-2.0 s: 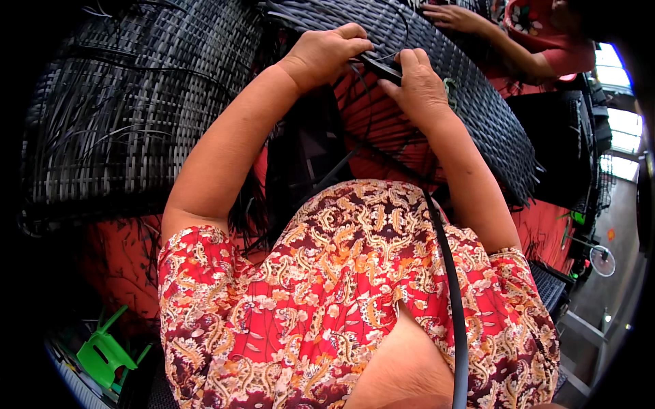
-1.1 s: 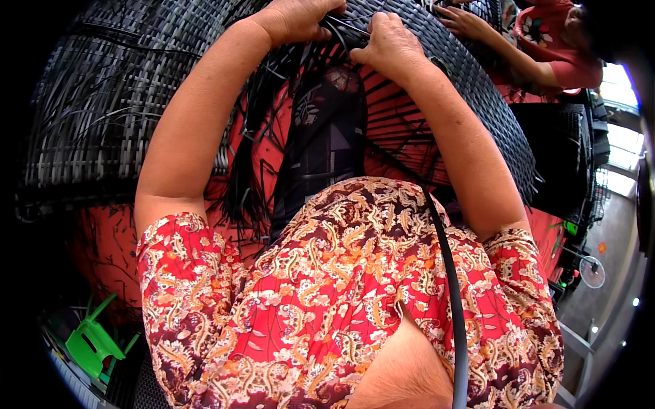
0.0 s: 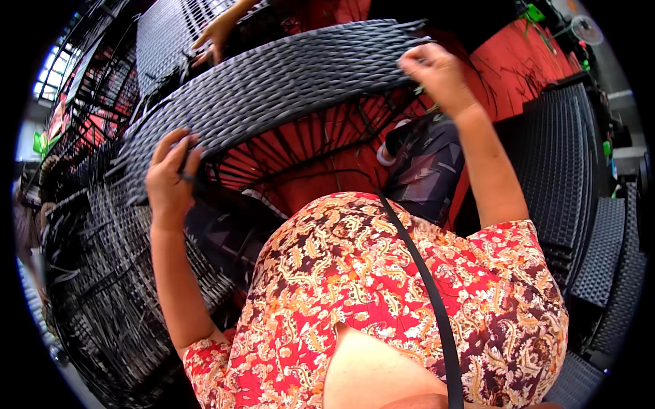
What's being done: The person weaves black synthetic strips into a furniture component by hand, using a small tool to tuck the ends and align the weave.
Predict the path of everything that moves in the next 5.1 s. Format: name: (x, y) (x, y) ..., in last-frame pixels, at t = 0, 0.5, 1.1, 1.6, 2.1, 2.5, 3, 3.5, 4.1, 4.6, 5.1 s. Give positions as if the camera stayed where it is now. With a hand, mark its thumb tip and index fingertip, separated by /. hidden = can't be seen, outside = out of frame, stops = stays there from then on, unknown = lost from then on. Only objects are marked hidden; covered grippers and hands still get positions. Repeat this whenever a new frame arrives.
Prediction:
black woven furniture frame: (276, 87) (264, 80) (254, 90) (250, 99) (243, 101) (248, 101) (251, 104) (251, 109) (253, 104) (264, 102) (248, 107)
metal weaving tool with green cord: (422, 87) (402, 65) (385, 76) (399, 87) (363, 85) (359, 92) (307, 92) (311, 99) (350, 54) (351, 60) (342, 48)
long black synthetic strip: (192, 181) (288, 203) (326, 120) (333, 108) (300, 117) (305, 123) (251, 124) (254, 128) (253, 84) (260, 91) (201, 104)
left hand: (197, 148)/(191, 140) (322, 103)/(323, 81) (327, 114)/(332, 90) (330, 120)/(337, 99) (300, 123)/(291, 92) (305, 128)/(298, 98) (260, 130)/(236, 93) (266, 134)/(240, 101) (259, 83)/(249, 78) (263, 89)/(253, 84) (205, 105)/(201, 98)
right hand: (402, 65)/(404, 62) (402, 85)/(389, 58) (394, 93)/(387, 70) (386, 101)/(380, 69) (362, 110)/(342, 69) (366, 113)/(350, 77) (317, 124)/(298, 72) (320, 132)/(300, 80) (349, 54)/(347, 45) (353, 60)/(355, 53) (347, 47)/(339, 42)

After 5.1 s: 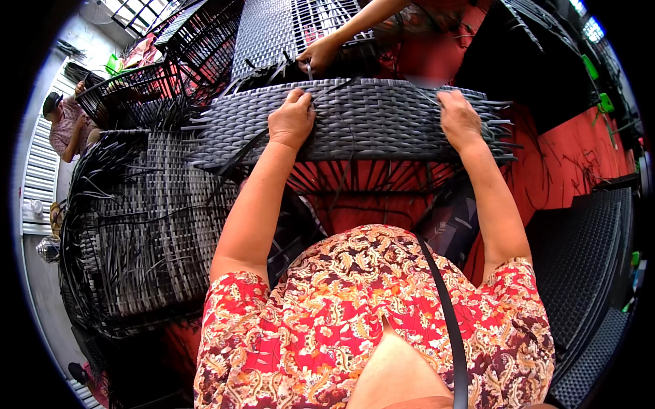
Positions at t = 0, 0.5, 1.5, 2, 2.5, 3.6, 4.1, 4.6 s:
black woven furniture frame: (348, 123) (349, 125) (336, 120) (337, 124) (373, 120) (355, 124) (358, 130) (350, 118)
metal weaving tool with green cord: (438, 102) (380, 103) (323, 111) (331, 119) (483, 108) (367, 108) (369, 119) (404, 129)
long black synthetic strip: (307, 102) (314, 105) (262, 110) (218, 157) (210, 151) (232, 143) (241, 146) (288, 122)
left hand: (311, 105)/(309, 98) (315, 108)/(311, 103) (264, 110)/(263, 104) (261, 115)/(260, 106) (245, 115)/(244, 109) (286, 104)/(286, 96) (296, 101)/(294, 95) (290, 100)/(309, 118)
right hand: (442, 103)/(437, 96) (385, 100)/(383, 94) (330, 105)/(323, 101) (332, 112)/(329, 109) (474, 99)/(468, 91) (371, 100)/(365, 90) (371, 110)/(366, 98) (389, 103)/(380, 96)

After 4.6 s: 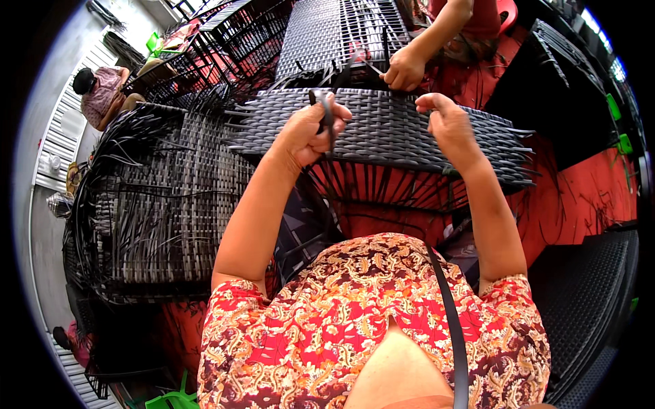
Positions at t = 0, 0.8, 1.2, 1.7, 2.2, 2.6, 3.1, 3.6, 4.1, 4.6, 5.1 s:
black woven furniture frame: (384, 131) (384, 131) (384, 131) (384, 131) (384, 131) (384, 131) (380, 128) (415, 118) (468, 133) (489, 140) (501, 150)
metal weaving tool with green cord: (438, 141) (504, 174) (541, 220) (453, 201) (446, 194) (469, 214) (460, 198) (510, 174) (570, 179) (571, 179) (622, 276)
long black synthetic strip: (325, 118) (439, 185) (462, 202) (452, 178) (360, 156) (213, 146) (238, 157) (257, 158) (319, 170) (364, 131) (362, 162)
left hand: (330, 96)/(347, 116) (404, 216)/(386, 231) (384, 215)/(372, 226) (450, 183)/(463, 191) (349, 133)/(360, 148) (214, 118)/(217, 129) (238, 126)/(241, 141) (261, 123)/(261, 135) (327, 170)/(325, 182) (365, 138)/(364, 145) (363, 188)/(365, 159)
right hand: (426, 112)/(417, 105) (506, 149)/(501, 144) (559, 200)/(551, 192) (442, 211)/(434, 206) (429, 202)/(421, 201) (479, 186)/(469, 183) (482, 167)/(478, 175) (531, 140)/(528, 150) (586, 142)/(588, 152) (557, 160)/(556, 148) (587, 252)/(614, 197)

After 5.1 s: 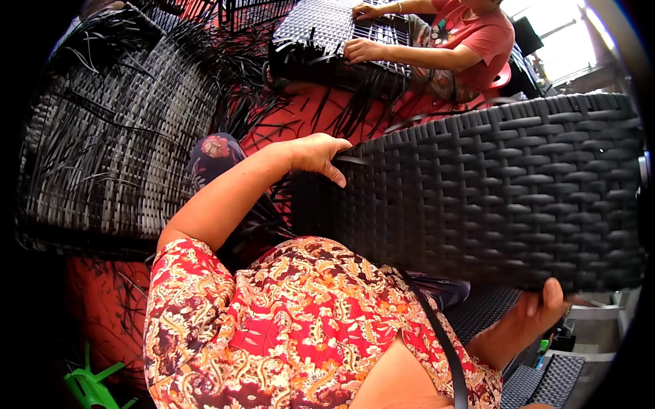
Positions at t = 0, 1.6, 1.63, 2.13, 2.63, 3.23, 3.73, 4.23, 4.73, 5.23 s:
black woven furniture frame: (481, 194) (497, 95) (495, 88) (350, 114) (336, 141) (349, 126) (305, 107) (306, 97) (326, 81) (333, 82)
metal weaving tool with green cord: (573, 300) hidden hidden hidden (352, 43) (366, 42) (288, 35) (268, 42) (334, 79) (411, 161)
long black synthetic strip: (348, 160) hidden hidden hidden hidden hidden (423, 192) (362, 180) (216, 142) (206, 76)
left hand: (343, 186)/(348, 157) (421, 245)/(419, 230) (422, 245)/(417, 232) (420, 234)/(414, 217) (428, 233)/(423, 216) (434, 232)/(429, 213) (427, 201)/(417, 194) (353, 180)/(349, 193) (211, 92)/(233, 122) (219, 67)/(233, 90)
right hand: (552, 282)/(571, 253) (608, 68)/(586, 42) (602, 61)/(579, 36) (387, 17)/(379, 19) (324, 72)/(339, 68) (347, 59)/(363, 44) (274, 54)/(297, 38) (254, 53)/(264, 34) (311, 82)/(308, 66) (428, 133)/(418, 136)

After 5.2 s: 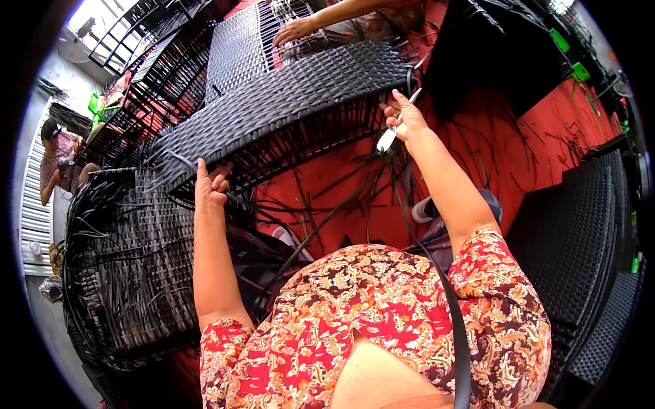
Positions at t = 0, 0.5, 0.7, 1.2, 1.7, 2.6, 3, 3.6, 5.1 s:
black woven furniture frame: (287, 107) (299, 110) (315, 113) (289, 135) stops
metal weaving tool with green cord: (397, 123) (406, 131) (415, 140) (470, 161) (429, 137) hidden hidden (421, 250) (333, 164)
long black synthetic strip: (194, 169) (203, 160) (213, 166) (191, 208) (162, 232) (210, 246) (243, 221) (199, 245) (298, 174)
left hand: (198, 157)/(222, 164) (212, 156)/(227, 161) (221, 160)/(237, 165) (191, 193)/(219, 191) (155, 213)/(183, 205) (147, 186)/(173, 177) (213, 194)/(242, 195) (178, 212)/(209, 208) (305, 200)/(319, 222)
right hand: (392, 89)/(388, 97) (410, 104)/(414, 112) (421, 117)/(424, 124) (470, 137)/(465, 136) (438, 99)/(414, 111) unknown

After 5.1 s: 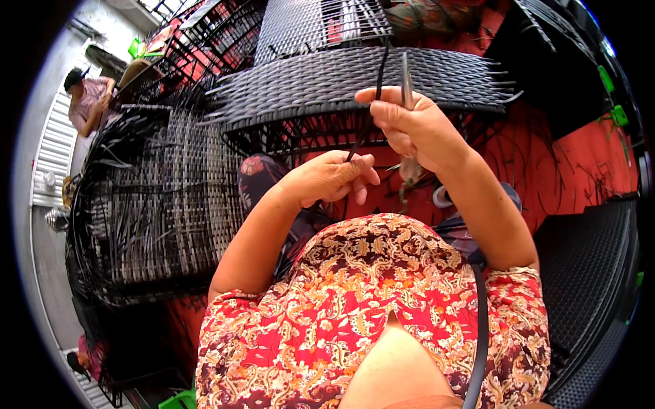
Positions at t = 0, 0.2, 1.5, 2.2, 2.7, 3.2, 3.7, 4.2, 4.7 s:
metal weaving tool with green cord: (407, 118) (398, 134) (397, 148) (411, 136) (411, 137) (417, 134) (418, 137) (410, 125) hidden
long black synthetic strip: (366, 123) (354, 155) (371, 154) (369, 154) (369, 155) (370, 152) (376, 140) (374, 142) (265, 111)
left hand: (368, 152)/(374, 182) (338, 147)/(365, 177) (369, 157)/(376, 166) (360, 162)/(368, 176) (358, 161)/(367, 174) (338, 143)/(343, 136) (362, 150)/(365, 136) (374, 139)/(385, 144) (214, 117)/(223, 123)
right hand: (378, 110)/(366, 107) (375, 113)/(367, 123) (376, 137)/(372, 138) (385, 138)/(382, 135) (386, 138)/(375, 132) (389, 129)/(383, 129) (392, 130)/(385, 125) (378, 128)/(373, 121) (337, 112)/(341, 126)

